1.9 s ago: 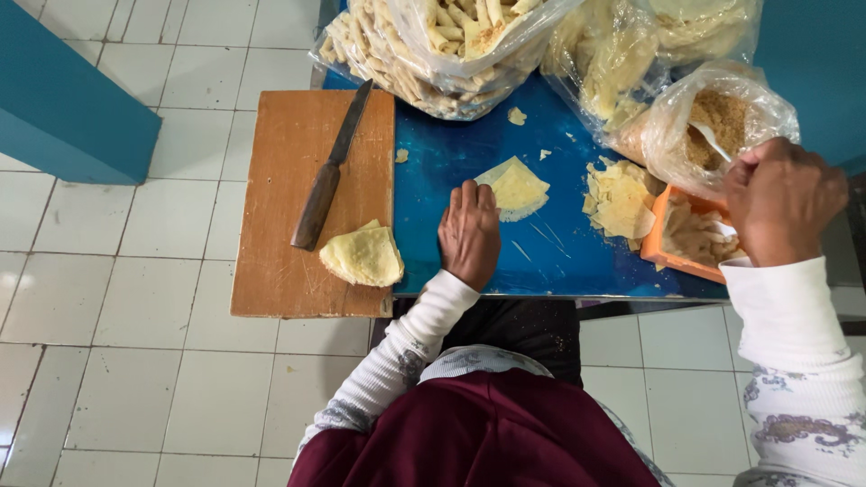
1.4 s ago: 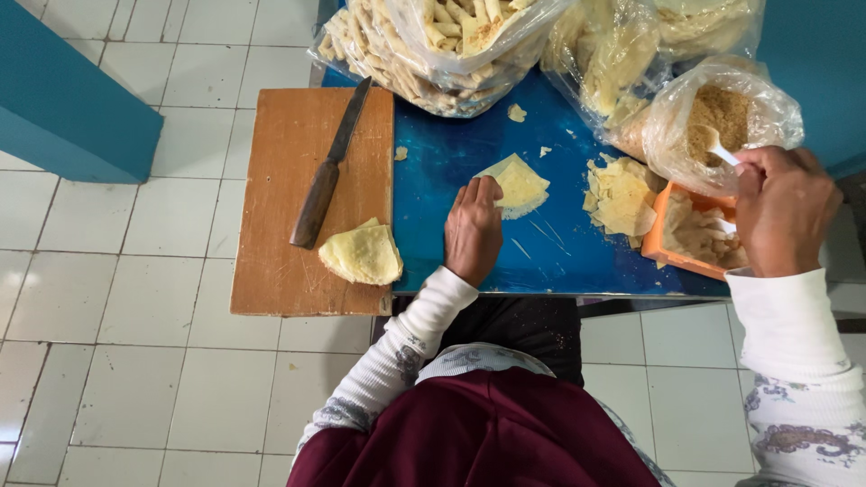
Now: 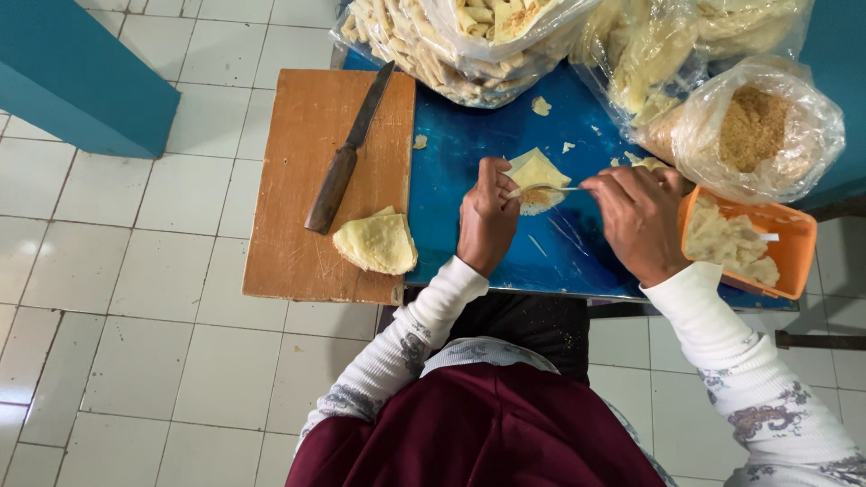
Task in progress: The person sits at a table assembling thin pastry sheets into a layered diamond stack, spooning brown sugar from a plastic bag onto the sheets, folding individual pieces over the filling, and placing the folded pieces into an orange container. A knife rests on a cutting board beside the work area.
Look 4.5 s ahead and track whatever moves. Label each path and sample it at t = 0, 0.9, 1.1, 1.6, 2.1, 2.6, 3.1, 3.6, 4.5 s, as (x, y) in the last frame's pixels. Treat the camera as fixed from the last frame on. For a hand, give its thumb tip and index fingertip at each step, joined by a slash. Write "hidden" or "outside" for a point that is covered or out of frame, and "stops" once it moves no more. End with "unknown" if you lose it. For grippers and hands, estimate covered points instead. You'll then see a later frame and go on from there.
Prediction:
white plastic spoon: (555, 189) (723, 155) stops
left hand: (513, 196)/(507, 166) (506, 201)/(499, 188) (507, 196)/(501, 188) (510, 196)/(507, 185) (512, 195)/(503, 174) (508, 197)/(507, 174) (514, 192)/(512, 166) (529, 202)/(519, 175) (519, 181)/(529, 181)
right hand: (588, 188)/(587, 187) (567, 189)/(577, 177) (567, 194)/(576, 193) (562, 189)/(567, 186) (572, 186)/(572, 175) (577, 187)/(571, 172) (570, 191)/(555, 174) (556, 198)/(555, 187) (549, 200)/(543, 184)

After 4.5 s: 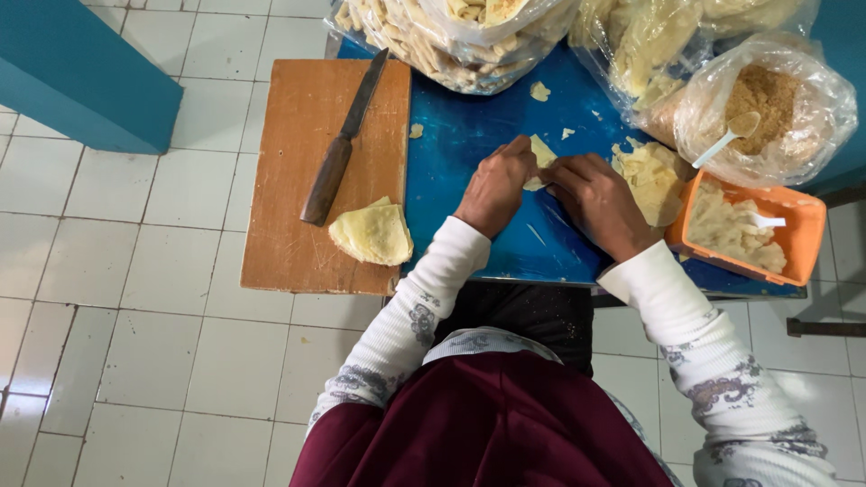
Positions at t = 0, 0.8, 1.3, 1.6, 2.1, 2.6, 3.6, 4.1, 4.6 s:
white plastic spoon: (727, 138) (727, 138) (727, 138) (727, 138) (727, 138) (727, 138) (727, 138) (727, 138) (746, 135)
thin pastry sheet: (540, 161) (536, 159) (537, 160) (537, 160) (531, 153) (537, 140) hidden hidden hidden
thin pastry sheet: hidden hidden hidden hidden hidden (537, 163) (561, 150) (532, 206) (520, 210)
left hand: (521, 169)/(531, 169) (523, 156)/(530, 151) (521, 163)/(521, 159) (523, 169)/(530, 154) (502, 162)/(511, 143) (501, 155)/(503, 146) (558, 142)/(551, 138) (501, 206)/(498, 206) (493, 217)/(491, 192)
right hand: (551, 188)/(545, 172) (531, 173)/(538, 159) (535, 172)/(543, 155) (535, 161)/(540, 152) (544, 164)/(537, 151) (554, 136)/(516, 98) outside (748, 140)/(755, 141) (757, 167)/(761, 160)

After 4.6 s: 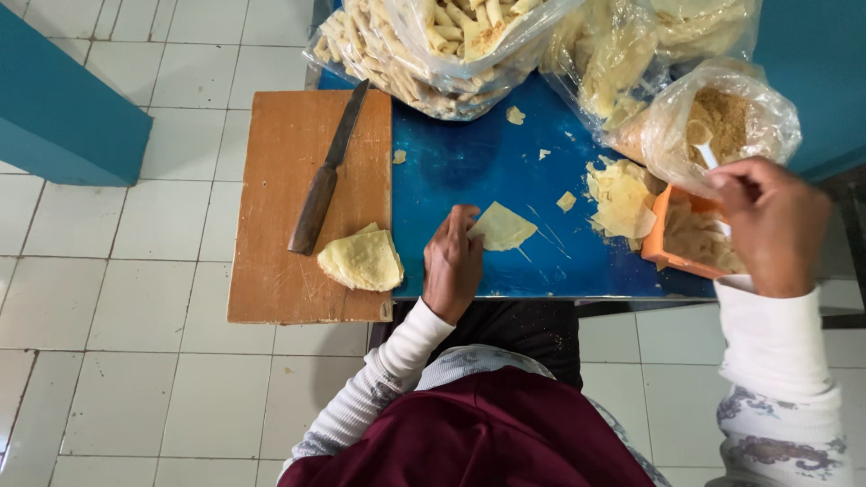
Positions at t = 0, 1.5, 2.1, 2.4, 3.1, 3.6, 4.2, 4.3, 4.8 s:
white plastic spoon: (706, 150) (519, 236) (585, 203) (765, 124) (724, 143) stops
left hand: (476, 235)/(473, 211) (471, 241)/(457, 208) (488, 247)/(476, 223) (488, 261)/(481, 233) (482, 250)/(483, 232) (488, 255)/(486, 239) (479, 232)/(485, 223) (478, 232)/(484, 226) (485, 238)/(482, 233)
right hand: (718, 177)/(721, 171) (564, 243)/(555, 234) (643, 223)/(638, 216) (803, 174)/(797, 154) (517, 257)/(516, 230) (504, 242)/(500, 232) (502, 230)/(504, 222) (504, 232)/(500, 227) (496, 247)/(501, 233)

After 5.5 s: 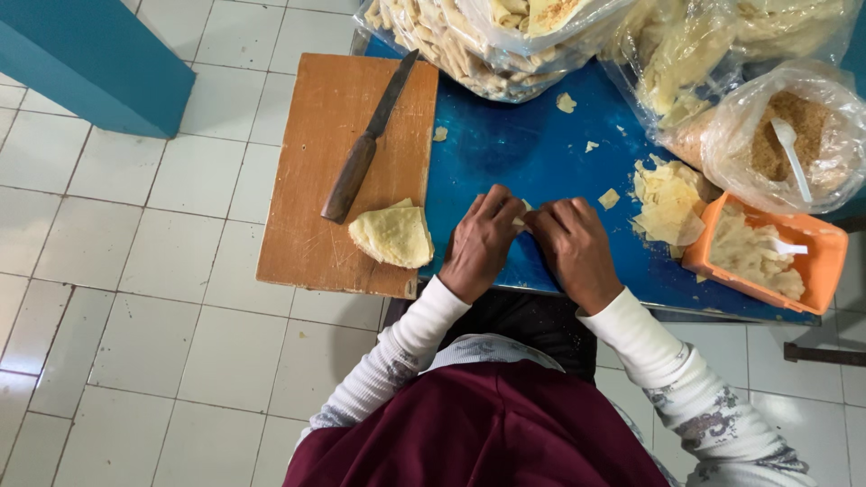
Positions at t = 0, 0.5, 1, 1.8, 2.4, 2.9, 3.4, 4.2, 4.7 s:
thin pastry sheet: (522, 216) (519, 212) (520, 200) (523, 194) (521, 172) hidden hidden hidden hidden
stack of pastry sheets: (392, 235) (392, 235) (392, 235) (400, 228) (420, 228) (503, 191) (511, 196) (502, 205) (506, 203)
thin pastry sheet: hidden hidden hidden hidden hidden hidden hidden (565, 189) (545, 166)
left hand: (516, 227)/(519, 212) (517, 223)/(517, 208) (517, 223)/(520, 199) (396, 237)/(365, 223) (412, 234)/(387, 213) (489, 201)/(487, 189) (510, 204)/(499, 194) (491, 205)/(484, 188) (481, 205)/(488, 195)
right hand: (530, 224)/(529, 217) (536, 222)/(534, 213) (540, 214)/(529, 190) (539, 193)/(519, 195) (546, 169)/(521, 163) (509, 216)/(521, 189) (519, 207)/(530, 198) (602, 171)/(595, 167) (558, 187)/(555, 169)

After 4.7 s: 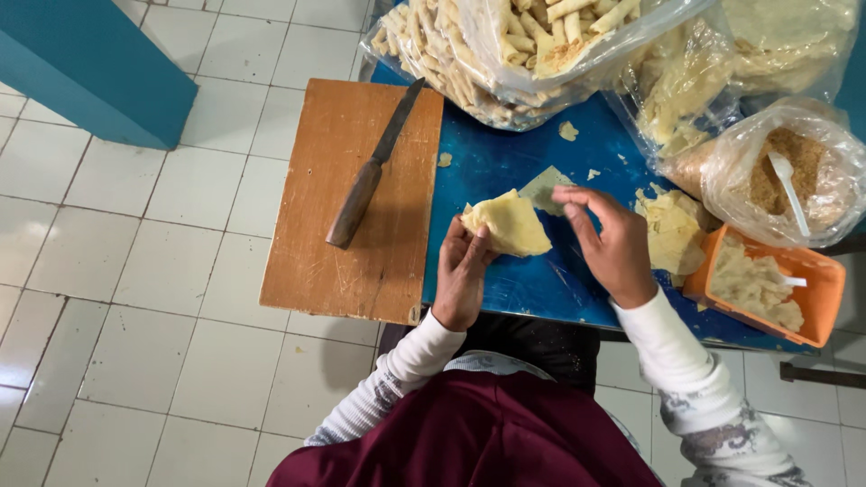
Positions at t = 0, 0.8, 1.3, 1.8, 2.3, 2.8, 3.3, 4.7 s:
thin pastry sheet: hidden hidden hidden hidden hidden hidden (559, 219) (546, 197)
left hand: (483, 227)/(489, 216) (514, 238)/(509, 213) (520, 239)/(510, 216) (516, 244)/(509, 211) (509, 234)/(518, 222) (518, 242)/(515, 237) (501, 231)/(505, 223) (486, 234)/(492, 226)
right hand: (559, 210)/(556, 193) (536, 235)/(527, 228) (543, 235)/(530, 227) (522, 249)/(528, 230) (519, 256)/(536, 234) (533, 229)/(540, 228) (583, 208)/(571, 205) (553, 222)/(551, 205)

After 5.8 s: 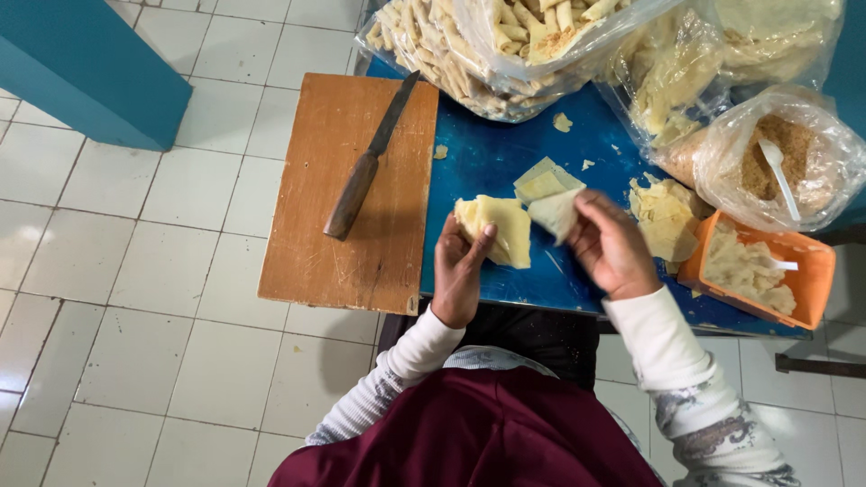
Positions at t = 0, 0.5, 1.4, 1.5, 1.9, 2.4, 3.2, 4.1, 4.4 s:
stack of pastry sheets: (495, 229) (486, 229) (505, 233) (505, 233) (509, 235) stops
thin pastry sheet: (556, 214) (545, 201) stops
left hand: (492, 227)/(488, 213) (481, 225)/(474, 209) (507, 231)/(500, 211) (507, 230)/(500, 210) (525, 240)/(510, 215) (526, 242)/(513, 220) (519, 242)/(507, 237) (509, 238)/(502, 229) (514, 239)/(505, 229)
right hand: (585, 199)/(578, 195) (554, 220)/(548, 212) (539, 232)/(536, 231) (548, 231)/(544, 227) (542, 239)/(538, 235) (545, 237)/(535, 239) (544, 238)/(536, 241) (571, 228)/(552, 222) (542, 238)/(545, 229)

